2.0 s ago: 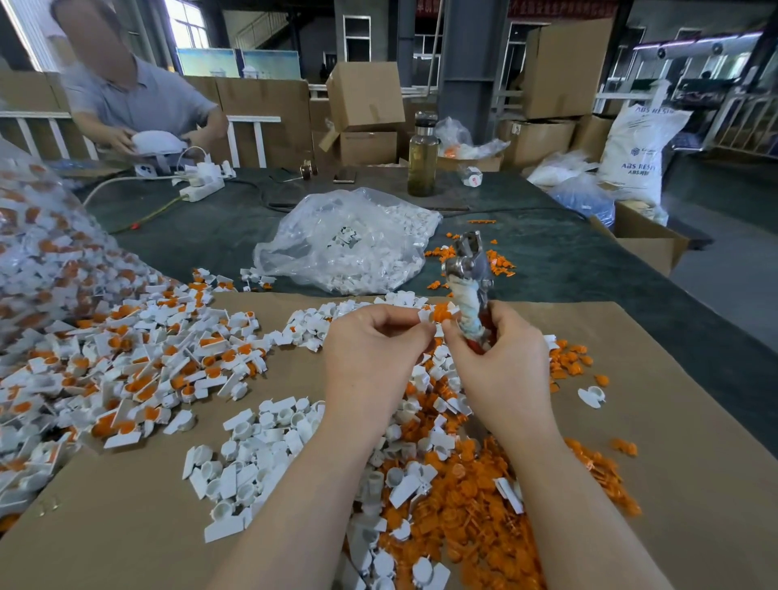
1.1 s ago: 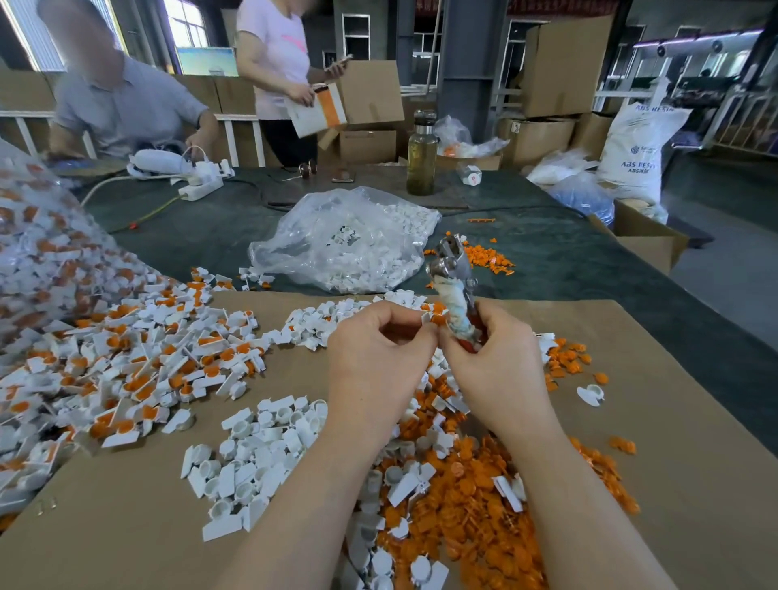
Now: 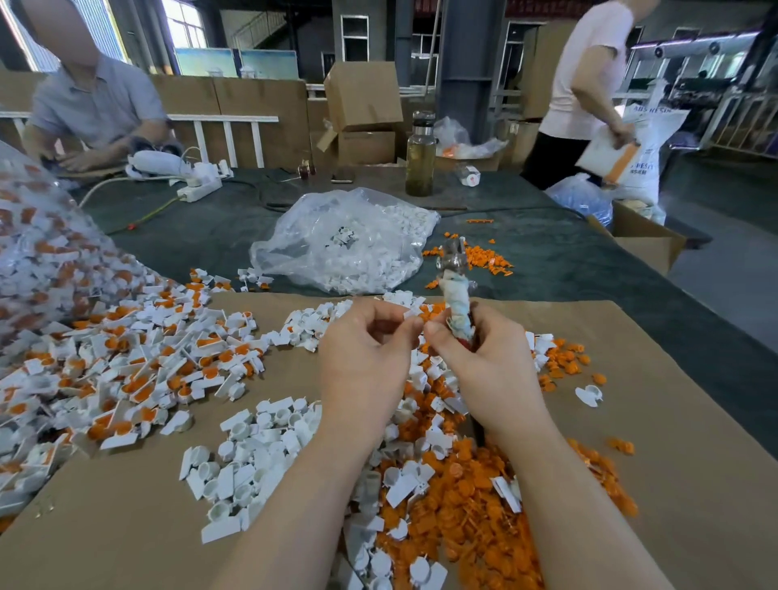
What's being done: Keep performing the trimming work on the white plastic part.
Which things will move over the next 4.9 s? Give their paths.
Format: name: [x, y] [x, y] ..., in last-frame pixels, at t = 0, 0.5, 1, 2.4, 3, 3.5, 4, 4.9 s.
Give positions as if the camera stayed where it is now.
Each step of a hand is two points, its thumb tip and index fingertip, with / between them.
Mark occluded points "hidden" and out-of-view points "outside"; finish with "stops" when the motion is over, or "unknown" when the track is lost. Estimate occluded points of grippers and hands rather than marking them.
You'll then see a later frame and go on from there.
metal cutting pliers with taped handle: [456, 290] [454, 295] [425, 331] [442, 346] [417, 366] [408, 367] [450, 307] [452, 303]
small white plastic part: [410, 315] [409, 313] [386, 301] hidden hidden hidden hidden hidden
left hand: [417, 316]/[412, 317] [414, 312]/[411, 313] [390, 306]/[388, 304] [175, 336]/[196, 327] [329, 372]/[344, 361] [350, 377]/[336, 371] [401, 358]/[421, 338] [423, 333]/[424, 337]
right hand: [427, 320]/[432, 328] [423, 331]/[428, 335] [414, 384]/[410, 379] [442, 376]/[460, 384] [441, 396]/[440, 382] [413, 394]/[424, 385] [426, 337]/[433, 340] [429, 332]/[432, 331]

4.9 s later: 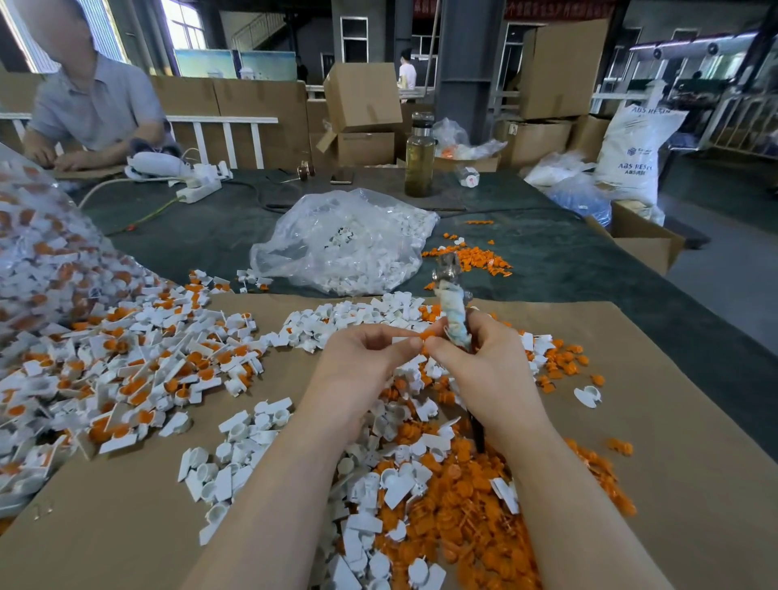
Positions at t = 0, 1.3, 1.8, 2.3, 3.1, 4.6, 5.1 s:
metal cutting pliers with taped handle: [451, 304] [467, 293] [468, 291] [447, 297] [441, 333] [439, 355] [435, 364]
small white plastic part: [407, 341] [421, 314] [422, 314] [416, 315] [397, 308] hidden hidden
small orange plastic cap: [427, 335] [436, 312] [435, 312] [428, 315] [407, 308] hidden hidden
left hand: [422, 335]/[423, 339] [426, 320]/[423, 319] [428, 318]/[424, 318] [425, 316]/[417, 320] [402, 311]/[401, 311] unknown
right hand: [427, 333]/[430, 333] [434, 314]/[446, 313] [433, 314]/[447, 314] [427, 324]/[432, 319] [428, 384]/[426, 376] [444, 379]/[459, 380] [444, 389]/[450, 380]

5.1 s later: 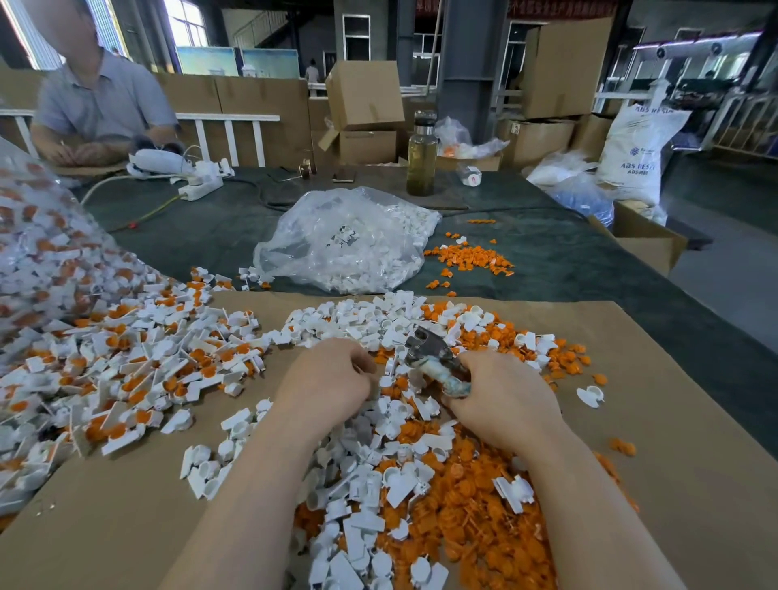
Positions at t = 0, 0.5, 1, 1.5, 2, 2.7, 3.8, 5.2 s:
metal cutting pliers with taped handle: [438, 362] [443, 333] [452, 307] [458, 298] [466, 297] [459, 297] [432, 334] [436, 354]
small white plastic part: hidden hidden [394, 325] [408, 320] [421, 315] [425, 318] [394, 301] hidden
small orange plastic cap: hidden hidden hidden hidden [434, 315] [440, 318] [405, 303] hidden
left hand: [375, 375]/[382, 369] [379, 360]/[386, 369] [384, 292]/[405, 325] [412, 312]/[409, 320] [428, 317]/[428, 316] [437, 320]/[438, 319] [399, 308]/[397, 308] [228, 291]/[242, 292]
right hand: [446, 388]/[452, 379] [433, 360]/[451, 360] [433, 337]/[441, 332] [426, 320]/[441, 326] [437, 318]/[453, 323] [436, 324]/[441, 325] [421, 380]/[414, 373] [435, 384]/[456, 390]

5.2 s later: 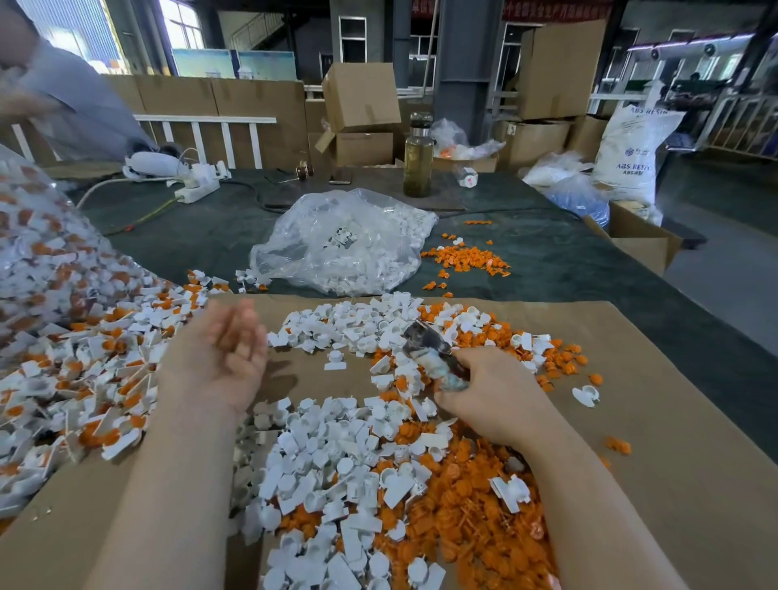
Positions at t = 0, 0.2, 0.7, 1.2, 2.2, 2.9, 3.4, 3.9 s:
metal cutting pliers with taped handle: [433, 355] [421, 367] [406, 383] [438, 339] [469, 301] [466, 298] [457, 300] [455, 317]
small white plastic part: hidden hidden hidden [378, 378] [414, 333] [425, 324] [424, 328] [397, 314]
small orange plastic cap: hidden hidden hidden hidden hidden [438, 324] [435, 327] [408, 314]
left hand: [224, 294]/[239, 294] [375, 342]/[369, 341] [352, 364]/[367, 345] [381, 383]/[384, 370] [418, 330]/[408, 325] [434, 323]/[437, 321] [430, 330]/[436, 330] [405, 316]/[400, 313]
right hand: [432, 385]/[453, 391] [413, 410]/[427, 397] [413, 431]/[422, 414] [423, 383]/[438, 377] [437, 329]/[448, 322] [435, 329]/[449, 327] [430, 331]/[441, 320] [439, 363]/[432, 343]

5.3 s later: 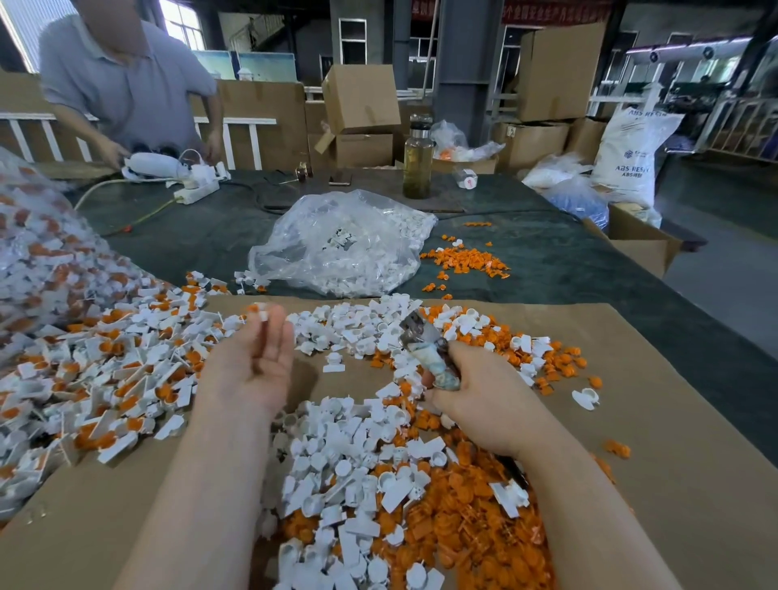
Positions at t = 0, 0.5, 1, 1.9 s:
metal cutting pliers with taped handle: [429, 349] [432, 355] [438, 358] [434, 383]
right hand: [422, 387]/[433, 382] [425, 387]/[448, 389] [436, 388]/[453, 389] [413, 421]/[443, 378]

